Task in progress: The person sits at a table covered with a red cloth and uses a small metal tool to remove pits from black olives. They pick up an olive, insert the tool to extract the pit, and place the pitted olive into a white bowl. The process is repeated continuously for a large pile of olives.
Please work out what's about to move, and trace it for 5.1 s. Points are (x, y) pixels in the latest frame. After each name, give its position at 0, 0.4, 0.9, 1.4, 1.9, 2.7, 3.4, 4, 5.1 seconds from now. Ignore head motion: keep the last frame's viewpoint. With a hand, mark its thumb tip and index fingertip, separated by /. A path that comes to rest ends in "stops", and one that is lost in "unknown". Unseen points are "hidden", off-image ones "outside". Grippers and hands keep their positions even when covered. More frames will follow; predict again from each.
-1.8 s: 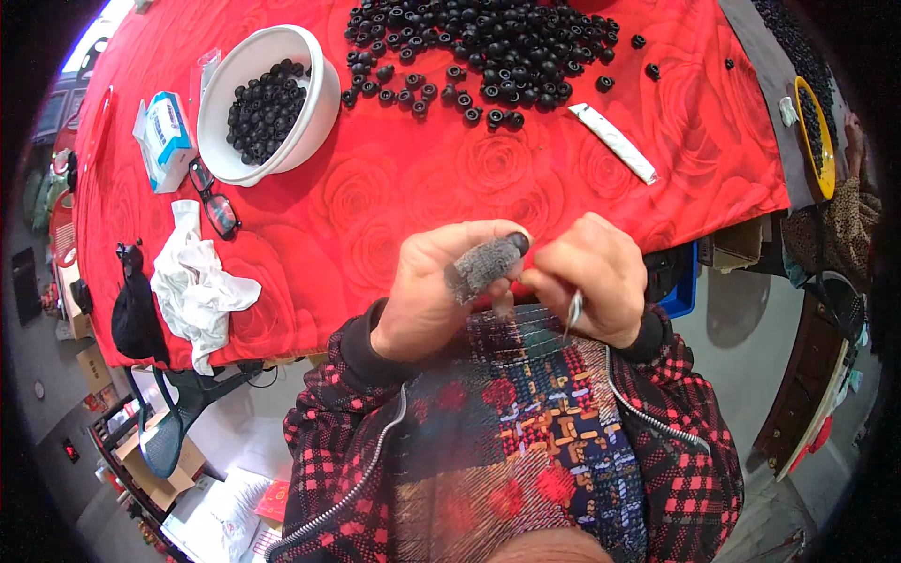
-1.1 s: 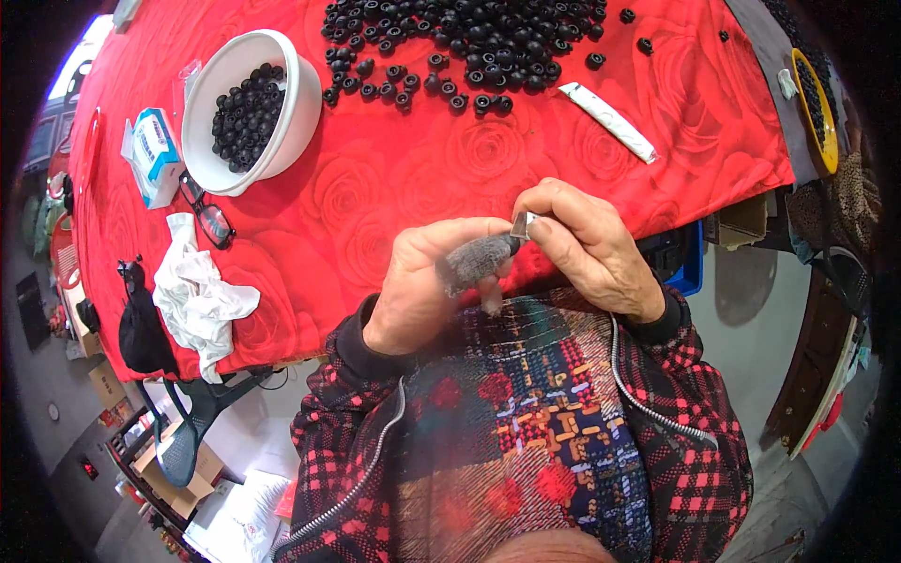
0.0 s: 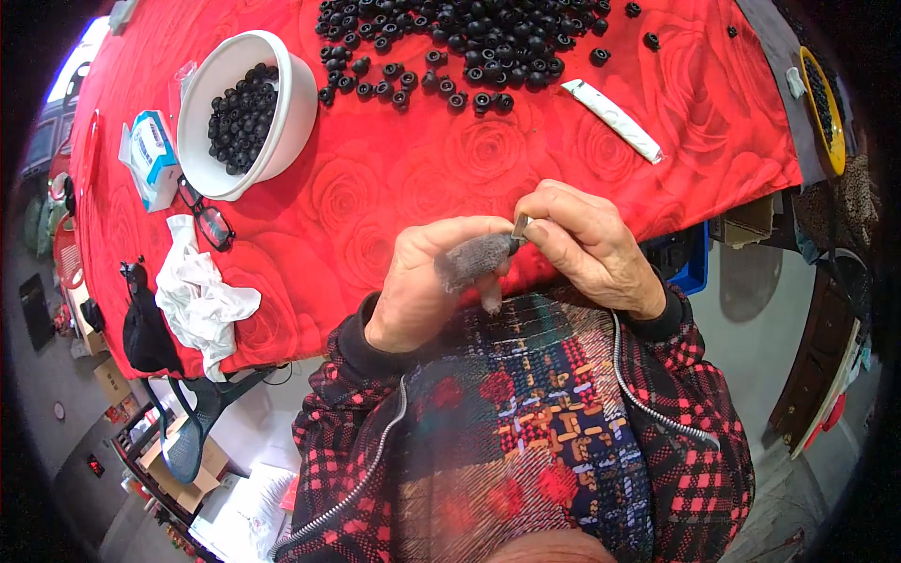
small metal blade tool: (522, 225) (520, 226) (564, 241) (570, 281) (570, 215) (566, 222) (563, 230) (582, 326) (532, 230)
black olive: (512, 245) (514, 245) (501, 220) (477, 219) hidden hidden hidden hidden hidden
black olive: (400, 99) (400, 99) (400, 99) (400, 99) (400, 99) (467, 179) (502, 230) (514, 271) (519, 250)
left hand: (483, 243)/(510, 226) (485, 245)/(512, 229) (472, 210)/(508, 213) (444, 224)/(465, 206) (292, 136)/(282, 115) (453, 181)/(478, 168) (478, 223)/(503, 226) (497, 273)/(526, 252) (489, 257)/(514, 232)
right hand: (532, 230)/(525, 225) (530, 231)/(524, 227) (523, 251)/(518, 214) (510, 245)/(522, 233) (531, 196)/(541, 190) (524, 205)/(522, 183) (506, 243)/(499, 215) (509, 286)/(518, 259) (541, 247)/(530, 223)

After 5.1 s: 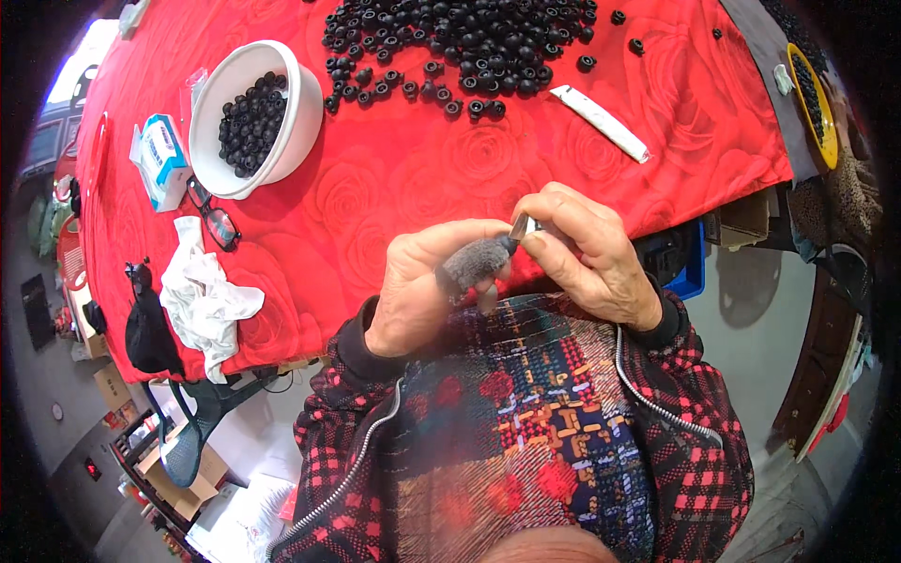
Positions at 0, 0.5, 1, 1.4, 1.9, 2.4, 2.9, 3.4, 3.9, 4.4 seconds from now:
small metal blade tool: (524, 225) (523, 224) (519, 222) (559, 215) (558, 255) (559, 205) (554, 213) (548, 218) (567, 211) (555, 235)
black olive: (511, 243) (511, 243) (507, 238) (503, 218) (438, 204) hidden hidden hidden hidden hidden
black olive: hidden hidden hidden hidden hidden hidden hidden hidden (423, 165) (488, 232)
left hand: (483, 251)/(507, 229) (482, 247)/(506, 226) (478, 238)/(499, 220) (490, 223)/(507, 221) (401, 198)/(429, 187) (394, 142)/(353, 95) (456, 122)/(406, 76) (368, 113)/(353, 78) (386, 159)/(416, 135) (457, 218)/(485, 195)
right hand: (532, 240)/(522, 218) (528, 240)/(525, 224) (519, 247)/(516, 231) (519, 233)/(518, 193) (512, 224)/(517, 211) (532, 186)/(536, 181) (523, 194)/(528, 188) (519, 200)/(526, 192) (512, 207)/(517, 172) (497, 250)/(489, 215)

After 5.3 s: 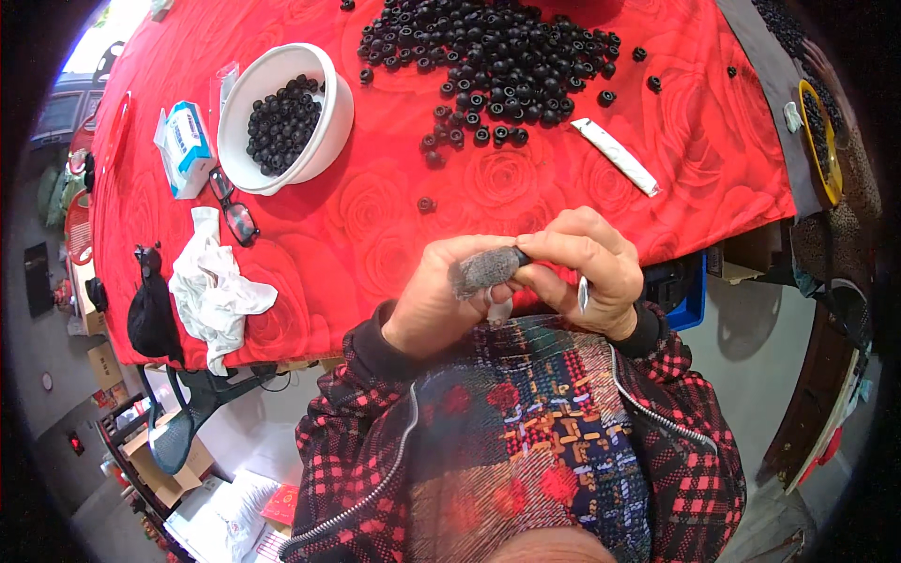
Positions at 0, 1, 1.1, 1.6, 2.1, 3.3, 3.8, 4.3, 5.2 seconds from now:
small metal blade tool: (583, 293) (528, 236) (527, 237) (526, 234) hidden (517, 303) (527, 264) (551, 237) (560, 226)
black olive: (522, 255) (516, 256) (515, 257) (517, 254) (516, 251) (490, 221) (516, 248) hidden hidden
black olive: (425, 205) (425, 205) (425, 205) (425, 205) (425, 205) (425, 205) (425, 205) (425, 205) (481, 237)
left hand: (494, 254)/(521, 243) (493, 258)/(515, 241) (494, 258)/(515, 241) (490, 256)/(515, 238) (490, 252)/(514, 235) (477, 226)/(498, 225) (484, 242)/(514, 249) (243, 170)/(244, 134) (439, 199)/(434, 182)
right hand: (518, 270)/(526, 239) (539, 234)/(533, 234) stops

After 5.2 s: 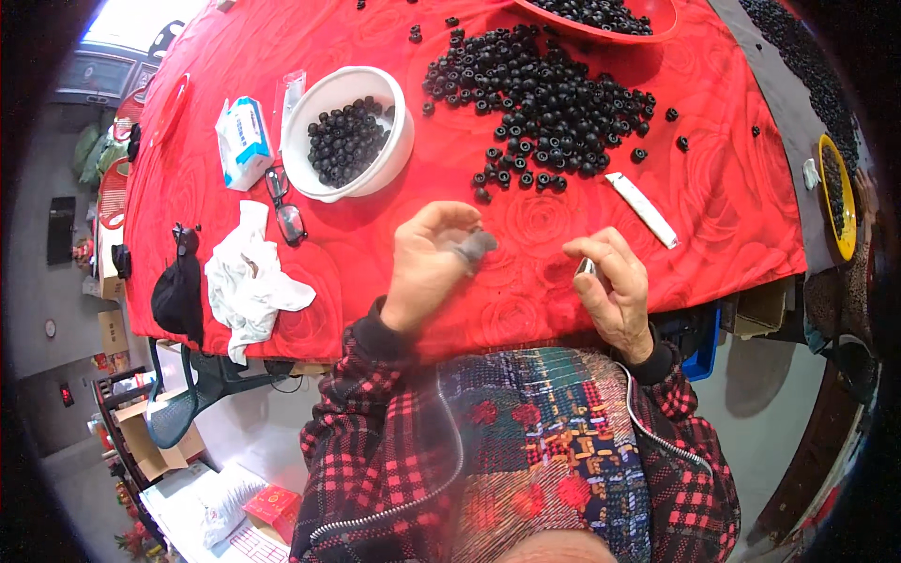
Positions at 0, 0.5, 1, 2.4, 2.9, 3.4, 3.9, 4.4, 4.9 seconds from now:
small metal blade tool: (586, 267) (575, 301) (583, 329) (549, 286) (550, 286) (549, 287) (547, 283) (543, 282) (571, 279)
black olive: (514, 271) (540, 291) (544, 311) (538, 305) (539, 304) (540, 305) (538, 300) (536, 299) (526, 275)
left hand: (481, 232)/(477, 216) (527, 295)/(548, 269) (531, 313)/(545, 315) (522, 308)/(539, 293) (521, 305)/(539, 288) (520, 302)/(539, 288) (518, 299)/(537, 285) (516, 294)/(534, 283) (520, 289)/(520, 262)
right hand: (563, 282)/(571, 252) (536, 312)/(534, 273) (538, 326)/(536, 296) (556, 290)/(554, 285) (556, 292)/(553, 286) (555, 292)/(551, 286) (553, 290)/(551, 286) (549, 290)/(546, 285) (531, 295)/(539, 268)

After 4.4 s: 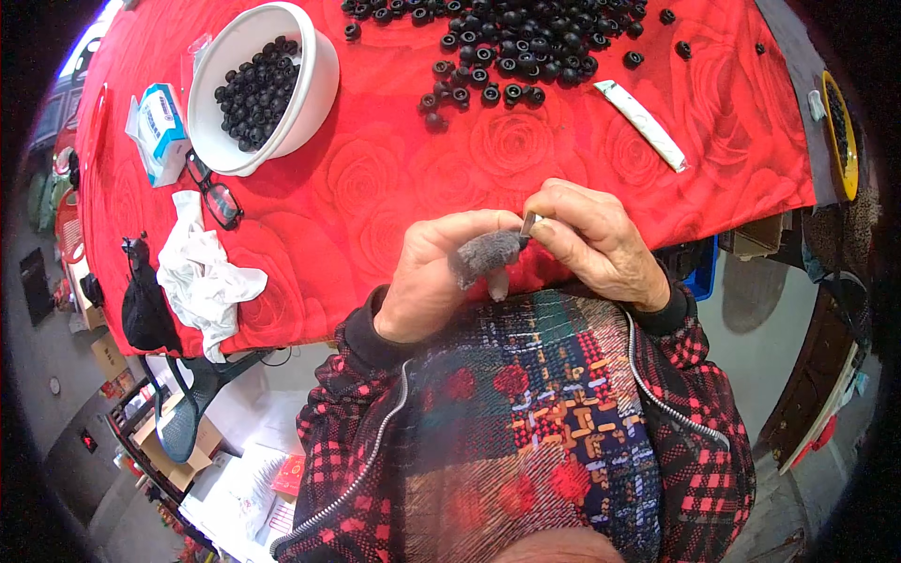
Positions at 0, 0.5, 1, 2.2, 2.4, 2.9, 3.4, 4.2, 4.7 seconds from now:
small metal blade tool: (529, 222) (565, 218) (572, 270) (534, 218) (534, 218) (532, 221) (527, 223) stops
black olive: (521, 241) (507, 214) (518, 260) (522, 241) (523, 242) stops
left hand: (497, 241)/(517, 223) (500, 234)/(497, 200) (509, 257)/(523, 261) (497, 246)/(520, 226) stops
right hand: (537, 232)/(533, 226) (516, 243)/(522, 207) (519, 272)/(513, 247) (550, 221)/(539, 216) (550, 220)/(539, 218) (548, 222)/(536, 221) (544, 226)/(534, 222) stops

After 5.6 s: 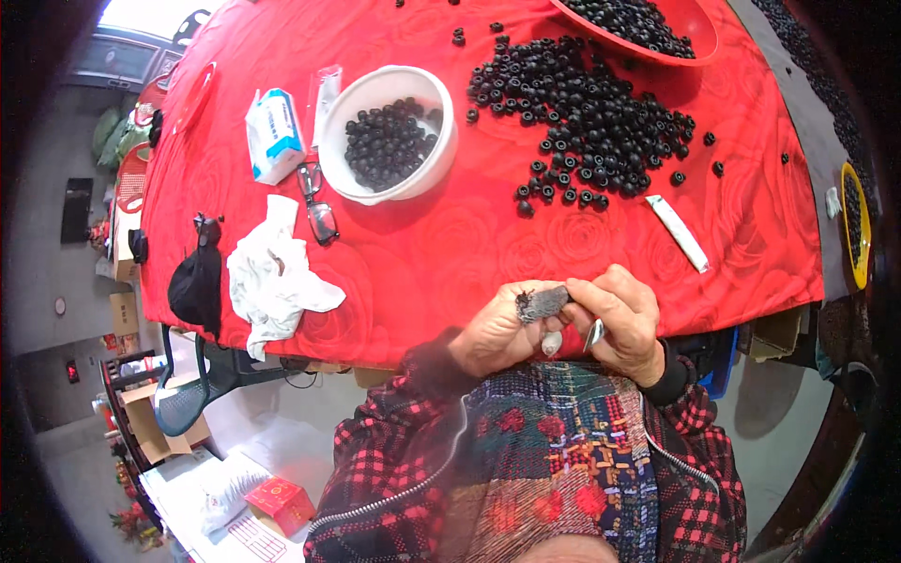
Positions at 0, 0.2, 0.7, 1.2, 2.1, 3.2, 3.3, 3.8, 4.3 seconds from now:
small metal blade tool: (594, 335) (598, 338) (616, 323) (586, 303) (584, 302) (596, 283) (604, 282) (578, 291) (575, 284)
black olive: (569, 294) (567, 294) (571, 317) (577, 321) (576, 321) (563, 293) stops
left hand: (554, 288)/(570, 293) (550, 288)/(569, 292) (554, 319)/(573, 306) (560, 318)/(579, 310) (556, 313)/(578, 313) (548, 298)/(562, 286) (548, 300)/(561, 286) (546, 311)/(556, 288) (548, 310)/(557, 286)
right hand: (567, 308)/(572, 283) (568, 310)/(571, 290) (602, 341)/(598, 314) (595, 308)/(586, 302) (590, 309)/(584, 303) (595, 305)/(592, 291) (592, 301)/(594, 281) (582, 301)/(576, 287) (579, 295)/(574, 281)

